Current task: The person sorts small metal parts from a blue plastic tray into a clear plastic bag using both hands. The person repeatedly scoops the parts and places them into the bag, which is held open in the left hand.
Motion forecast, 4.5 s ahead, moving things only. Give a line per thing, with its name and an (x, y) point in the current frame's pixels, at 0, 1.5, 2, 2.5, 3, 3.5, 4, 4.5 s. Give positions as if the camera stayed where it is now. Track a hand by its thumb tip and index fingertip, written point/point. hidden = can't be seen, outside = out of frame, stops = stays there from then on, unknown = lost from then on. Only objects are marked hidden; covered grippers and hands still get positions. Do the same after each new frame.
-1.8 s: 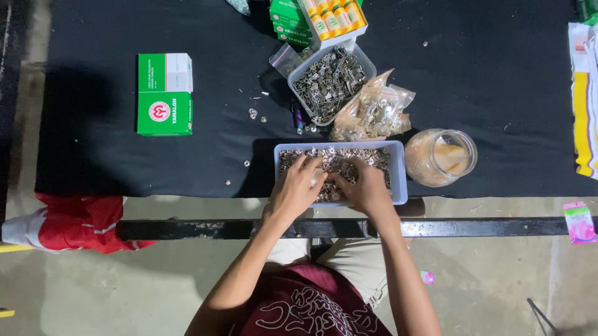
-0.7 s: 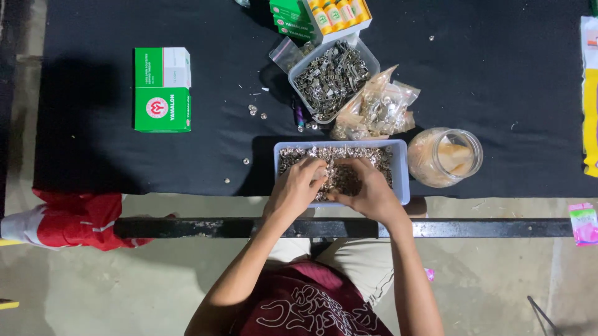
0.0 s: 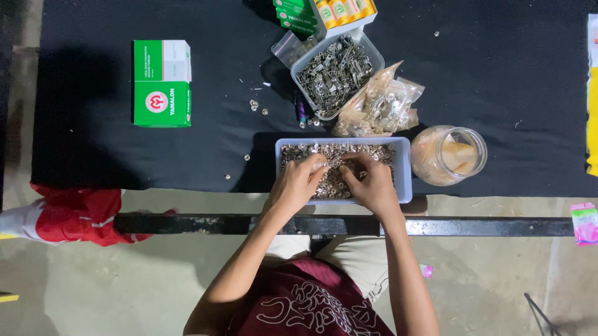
small clear plastic zip bag: (317, 166) (310, 161) (303, 158) (282, 158) (285, 158) (291, 157) (302, 157) (268, 153)
left hand: (329, 169)/(329, 161) (315, 160)/(317, 153) (312, 161)/(310, 145) (276, 151)/(282, 140) (285, 151)/(282, 149) (293, 153)/(292, 151) (303, 154)/(311, 151) (267, 140)/(281, 144)
right hand: (340, 168)/(340, 157) (351, 164)/(348, 157) (350, 166)/(345, 155) (346, 162)/(345, 154) (356, 158)/(358, 152) (362, 170)/(372, 153) (372, 174)/(379, 160) (339, 169)/(341, 156)

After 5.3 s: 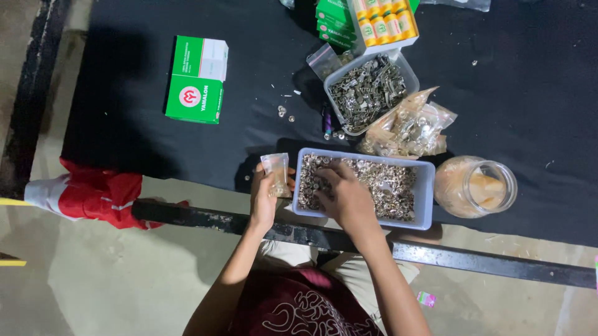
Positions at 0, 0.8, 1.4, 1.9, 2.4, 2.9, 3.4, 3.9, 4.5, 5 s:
small clear plastic zip bag: (277, 175) (288, 165) (297, 163) (337, 178) (338, 178) (340, 178) (337, 182) (335, 183) (320, 167) (319, 167)
left hand: (272, 172)/(277, 162) (298, 183)/(286, 151) (299, 178)/(291, 153) (341, 183)/(347, 168) (338, 182)/(343, 179) (337, 178)/(346, 173) (340, 181)/(347, 171) (340, 184)/(345, 170) (314, 169)/(318, 158) (310, 167)/(310, 155)
right hand: (318, 197)/(317, 176) (356, 190)/(352, 182) (317, 194)/(313, 185) (360, 177)/(360, 170) (354, 179)/(356, 173) (352, 183)/(348, 175) (349, 185)/(343, 182) (343, 190)/(338, 178) (328, 196)/(324, 191) (316, 197)/(323, 191)

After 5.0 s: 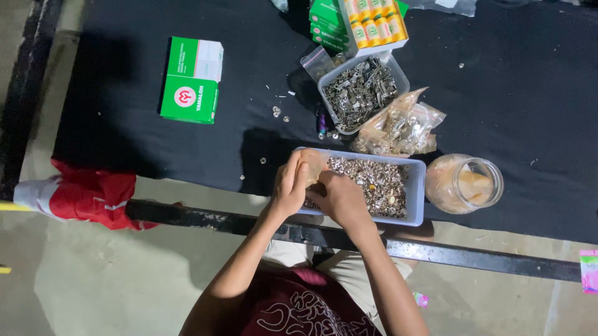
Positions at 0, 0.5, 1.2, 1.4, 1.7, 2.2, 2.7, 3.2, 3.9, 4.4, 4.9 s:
small clear plastic zip bag: (314, 165) (323, 156) (320, 155) (319, 156) (316, 156) (316, 156) (317, 157) (317, 157) (325, 157) (331, 170) (334, 177)
left hand: (305, 165)/(305, 153) (320, 159)/(321, 147) (312, 155)/(315, 144) (309, 154)/(312, 143) (305, 153)/(310, 141) (307, 154)/(312, 142) (306, 153)/(318, 155) (305, 155)/(314, 154) (326, 163)/(325, 148) (341, 180)/(339, 148) (345, 188)/(351, 160)
right hand: (311, 195)/(318, 189) (338, 186)/(328, 180) (356, 189)/(351, 182) (332, 195)/(329, 185) (308, 195)/(307, 191) (362, 193)/(359, 184) (318, 187)/(321, 168) (355, 186)/(352, 177) (342, 190)/(345, 173) (347, 176)/(346, 171) (355, 175)/(355, 171)

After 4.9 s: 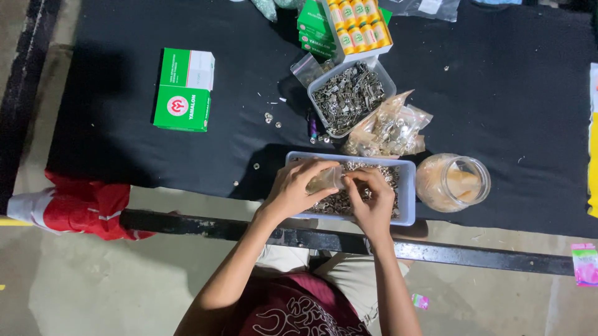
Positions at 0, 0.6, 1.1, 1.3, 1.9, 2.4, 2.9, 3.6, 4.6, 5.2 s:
small clear plastic zip bag: (325, 179) (311, 160) (312, 165) (303, 166) (321, 166) (309, 161) (310, 164) (327, 173) (323, 168) (320, 166)
left hand: (336, 190)/(340, 162) (315, 166)/(317, 145) (326, 171)/(316, 150) (318, 164)/(310, 155) (318, 161)/(325, 158) (314, 157)/(318, 152) (306, 158)/(320, 151) (339, 181)/(337, 163) (325, 164)/(333, 156) (325, 161)/(331, 154)
right hand: (346, 177)/(345, 173) (323, 188)/(324, 175) (326, 188)/(325, 181) (329, 185)/(329, 178) (326, 185)/(325, 179) (302, 198)/(309, 175) (303, 200)/(299, 192) (356, 193)/(346, 174) (347, 183)/(344, 171) (316, 194)/(315, 186)

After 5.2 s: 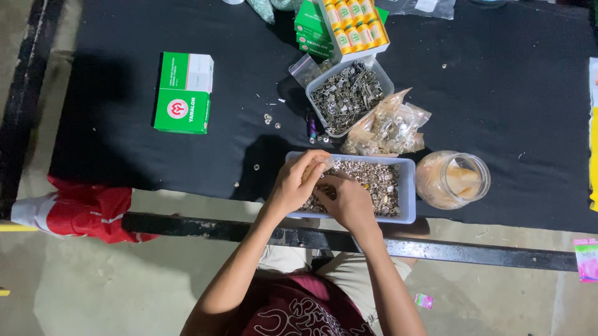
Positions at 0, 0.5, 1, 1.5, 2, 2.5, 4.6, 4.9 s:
small clear plastic zip bag: (320, 166) (327, 174) (326, 177) (325, 176) (329, 175) (311, 170) (328, 167) (332, 170)
left hand: (324, 162)/(330, 154) (339, 182)/(341, 161) (339, 185)/(343, 164) (333, 184)/(338, 163) (337, 183)/(338, 163) (329, 171)/(321, 171) outside (348, 245)/(348, 230)
right hand: (316, 194)/(315, 186) (350, 176)/(355, 170) (347, 177)/(350, 171) (354, 178)/(351, 167) (351, 176)/(351, 172) (305, 203)/(307, 197) (347, 172)/(347, 174) (347, 176)/(348, 176)

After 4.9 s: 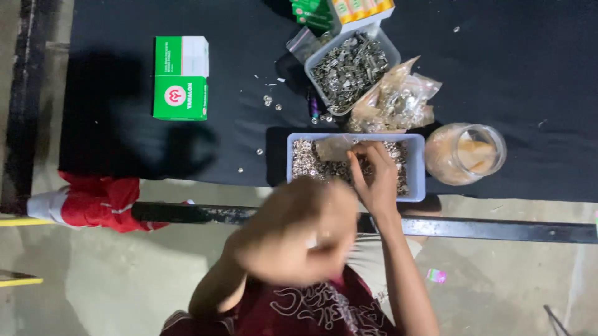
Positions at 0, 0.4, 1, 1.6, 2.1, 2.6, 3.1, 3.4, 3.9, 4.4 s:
small clear plastic zip bag: (335, 148) (341, 153) (332, 218) (302, 218) (308, 211) (320, 219) (264, 205) (274, 199) (263, 188) (267, 193)
left hand: (348, 225)/(347, 209) (335, 172)/(340, 142) (334, 232)/(334, 229) (304, 228)/(311, 209) (318, 219)/(315, 201) (327, 230)/(324, 210) (257, 206)/(278, 194) (266, 200)/(286, 189) (255, 193)/(275, 176) (256, 195)/(278, 191)
right hand: (350, 154)/(351, 154) (358, 156)/(355, 156) (335, 231)/(342, 228) (345, 177)/(346, 170) (357, 176)/(356, 175) (347, 219)/(338, 213) (295, 189)/(295, 159) (305, 175)/(307, 175) (330, 176)/(328, 159) (321, 175)/(318, 168)

